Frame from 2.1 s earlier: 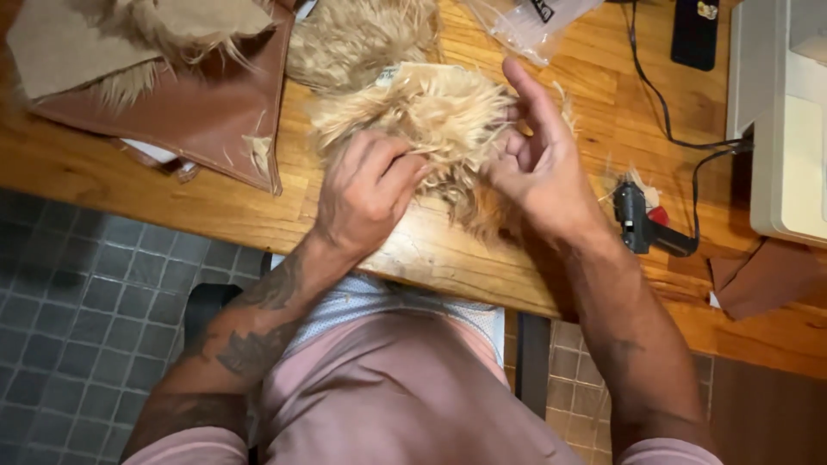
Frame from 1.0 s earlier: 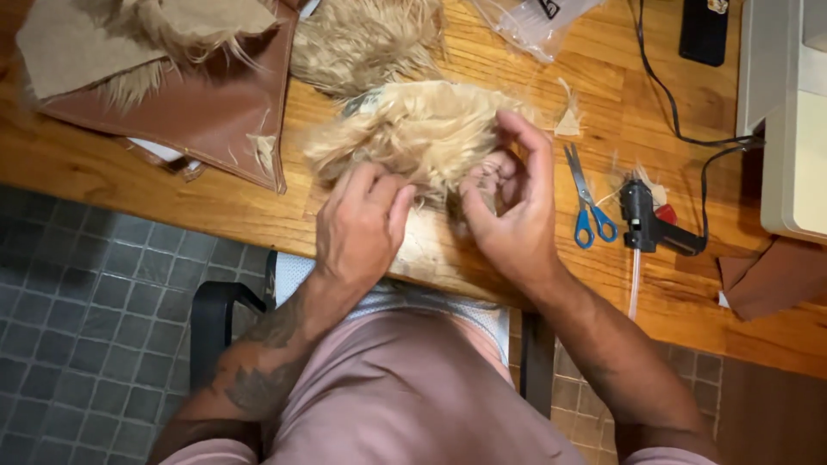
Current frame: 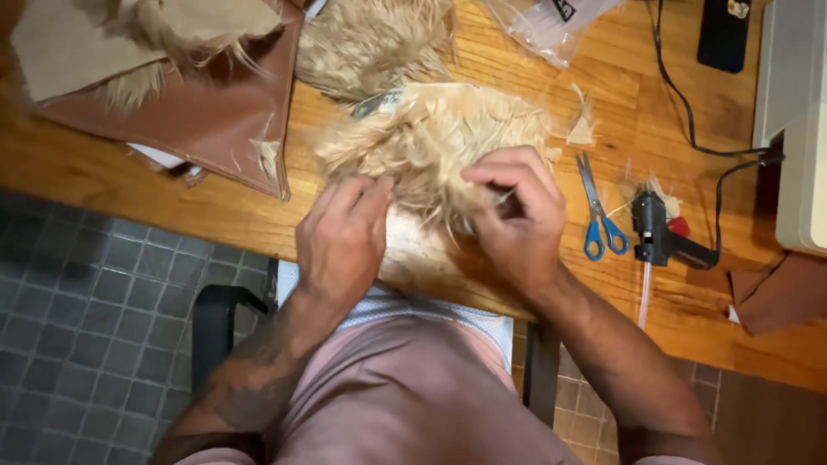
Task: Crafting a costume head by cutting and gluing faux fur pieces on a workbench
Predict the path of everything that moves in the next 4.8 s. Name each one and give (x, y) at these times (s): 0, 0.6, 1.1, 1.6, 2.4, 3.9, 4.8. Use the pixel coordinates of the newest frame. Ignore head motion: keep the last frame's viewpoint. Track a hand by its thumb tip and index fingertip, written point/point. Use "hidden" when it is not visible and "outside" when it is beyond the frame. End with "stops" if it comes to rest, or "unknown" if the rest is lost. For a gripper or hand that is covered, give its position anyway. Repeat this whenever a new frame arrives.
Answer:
left hand: (388, 188)/(393, 181) (412, 158)/(411, 144) (430, 132)/(432, 114) (421, 125)/(419, 113) (393, 148)/(353, 142) (468, 105)/(431, 37) (436, 110)/(457, 45)
right hand: (450, 185)/(465, 177) (456, 204)/(449, 194) (440, 131)/(441, 104) (444, 120)/(424, 96) (473, 84)/(469, 86) (491, 68)/(496, 67) (486, 100)/(474, 79)

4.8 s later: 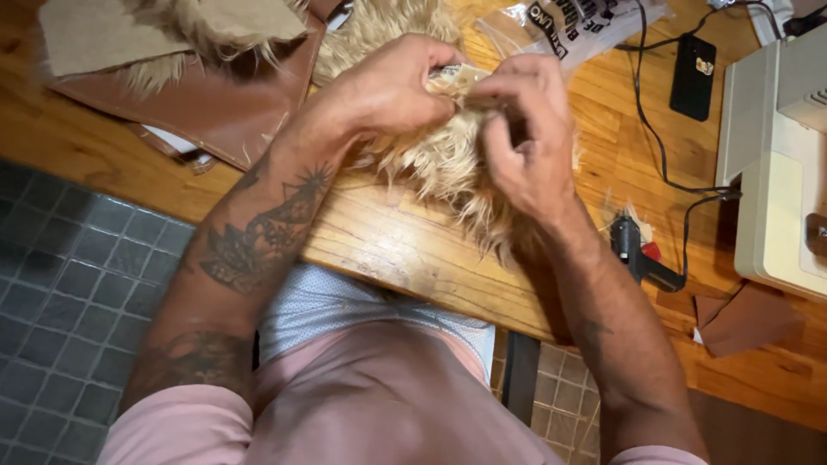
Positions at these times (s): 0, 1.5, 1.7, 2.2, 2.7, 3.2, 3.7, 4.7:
blond faux fur costume head: (450, 149) (455, 150) (459, 145) (460, 146) (453, 144) (455, 142) (463, 140) (480, 146)
left hand: (445, 117)/(467, 63) (480, 118)/(483, 64) (457, 120)/(488, 76) (443, 120)/(492, 73) (477, 117)/(489, 74) (449, 137)/(470, 99) (433, 136)/(465, 100) (446, 141)/(473, 28)
right hand: (493, 110)/(483, 92) (501, 106)/(495, 101) (530, 81)/(521, 75) (572, 62)/(569, 56) (455, 140)/(477, 137) (464, 143)/(529, 86) (484, 178)/(458, 188) (516, 159)/(513, 120)

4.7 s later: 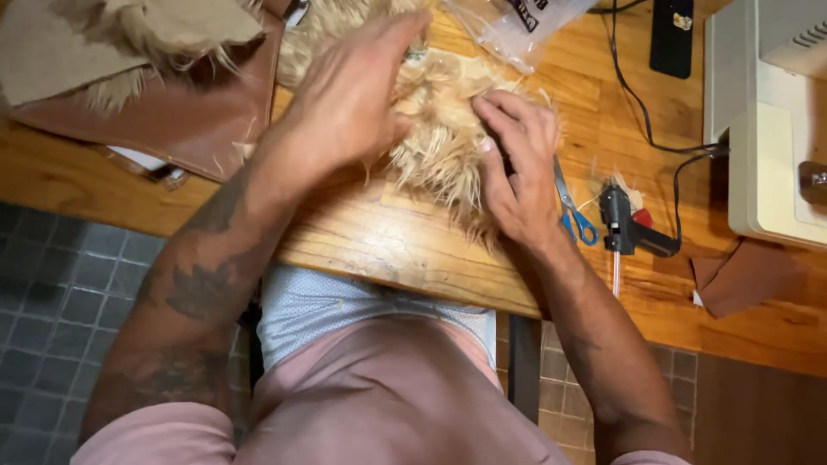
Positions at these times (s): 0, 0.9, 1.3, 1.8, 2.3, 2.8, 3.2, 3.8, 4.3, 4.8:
blond faux fur costume head: (446, 132) (433, 119) (434, 123) (466, 150) (477, 144) (470, 138) (472, 151) (436, 155) (417, 157) (415, 153)
blue-handled scissors: (570, 209) (570, 209) (570, 209) (561, 179) (557, 216) (568, 226) (518, 229) (485, 211) (473, 204) (472, 191)
left hand: (412, 130)/(424, 10) (456, 178)/(474, 158) (444, 200)/(447, 178) (456, 151)/(504, 94) (465, 128)/(446, 133) (438, 154)/(420, 151) (467, 156)/(468, 138) (482, 123)/(479, 109) (488, 110)/(476, 103) (489, 118)/(482, 115)
right hand: (483, 142)/(477, 102) (484, 139)/(472, 103) (492, 141)/(482, 104) (567, 209)/(575, 176) (580, 267)/(567, 227) (568, 272)/(581, 234) (526, 272)/(534, 230) (490, 239)/(492, 184) (487, 231)/(482, 183) (483, 214)/(486, 165)

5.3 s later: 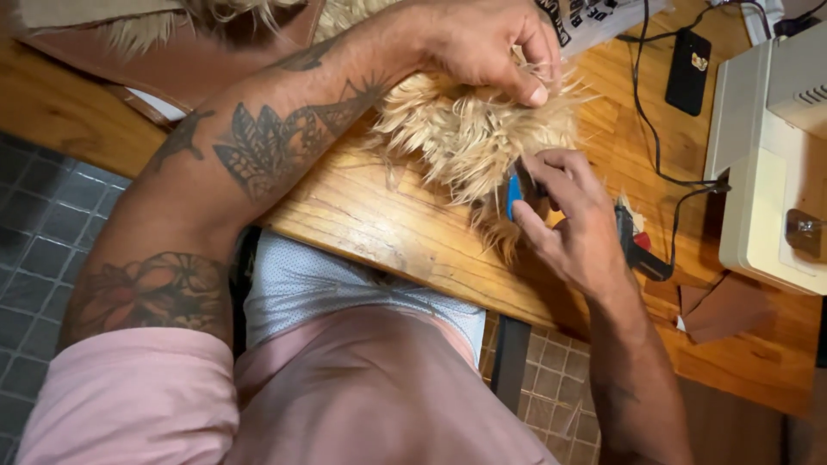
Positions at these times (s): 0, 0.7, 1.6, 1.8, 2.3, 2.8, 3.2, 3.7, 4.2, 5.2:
blond faux fur costume head: (472, 139) (459, 136) (455, 137) (455, 138) (463, 135) (463, 135) (448, 127) (463, 124) (461, 124) (443, 145)
blue-handled scissors: (516, 181) (521, 167) (514, 147) (510, 141) (578, 189) (594, 171) (599, 182) stops
long-haired faux fur offcut: hidden hidden (547, 103) (549, 104) (551, 57) (518, 48) (436, 27) hidden hidden hidden
left hand: (541, 110)/(527, 103) (538, 95)/(527, 95) (547, 88)/(518, 90) (555, 85)/(528, 90) (539, 45)/(548, 58) (510, 39)/(532, 48) (471, 1)/(471, 9) (432, 128)/(450, 56) (519, 43)/(487, 70) (532, 67)/(481, 96)
right hand: (515, 205)/(525, 154) (523, 186)/(528, 148) (520, 174)/(523, 136) (512, 172)/(517, 139) (569, 216)/(589, 149) (593, 176)/(580, 167) (443, 153)/(470, 116) (453, 151)/(466, 144) (461, 180)/(464, 132) (477, 168)/(480, 142)

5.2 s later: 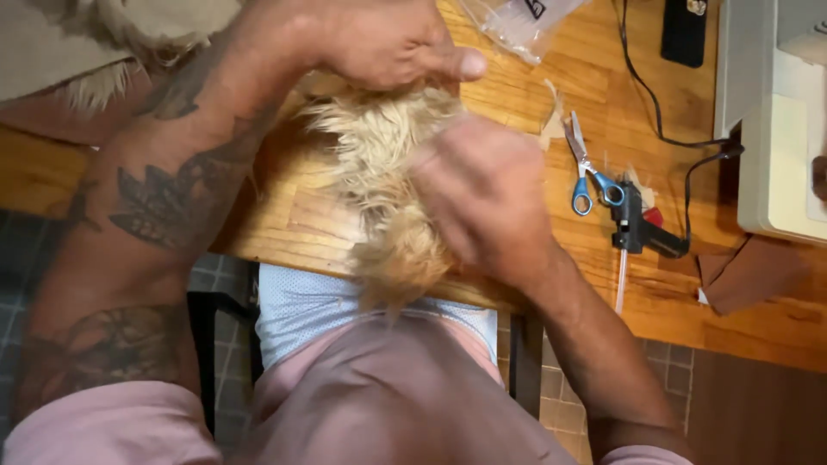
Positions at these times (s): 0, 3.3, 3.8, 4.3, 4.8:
blond faux fur costume head: (401, 161) (415, 99) (423, 108) (431, 117) (470, 129)
right hand: (440, 180)/(436, 155) (467, 117)/(470, 102) (489, 118)/(516, 48) (485, 73)/(484, 54) (523, 66)/(532, 45)

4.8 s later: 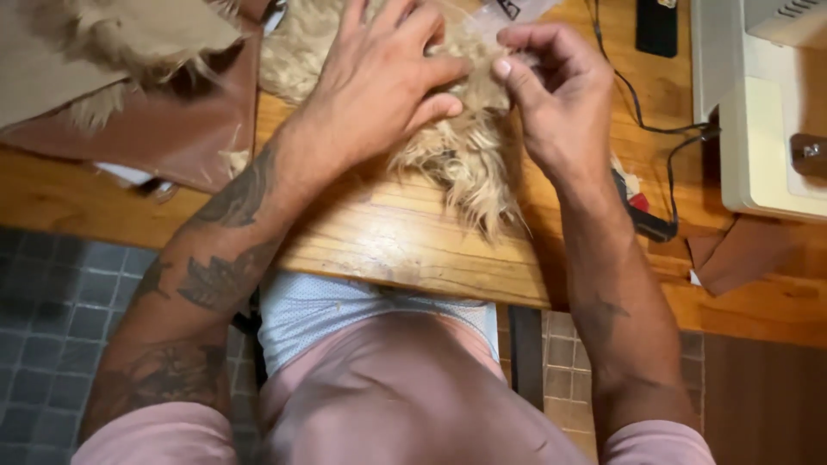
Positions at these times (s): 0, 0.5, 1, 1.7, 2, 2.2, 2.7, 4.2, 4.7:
blond faux fur costume head: (450, 123) (469, 119) (467, 111) (475, 102) (476, 79) (484, 72) (415, 102) (378, 104) (353, 115)
small triangular faux fur scrap: hidden hidden (505, 87) (581, 75) stops
left hand: (463, 110)/(460, 70) (452, 120)/(451, 111) (467, 121)/(454, 130) (472, 80)/(466, 75) unknown
right hand: (495, 59)/(501, 39) (513, 85)/(527, 69) (524, 68)/(536, 62) (469, 133)/(538, 42) (477, 111)/(524, 39) (492, 99)/(519, 73) (477, 152)/(474, 128) (326, 280)/(326, 259) (321, 216)/(343, 162)

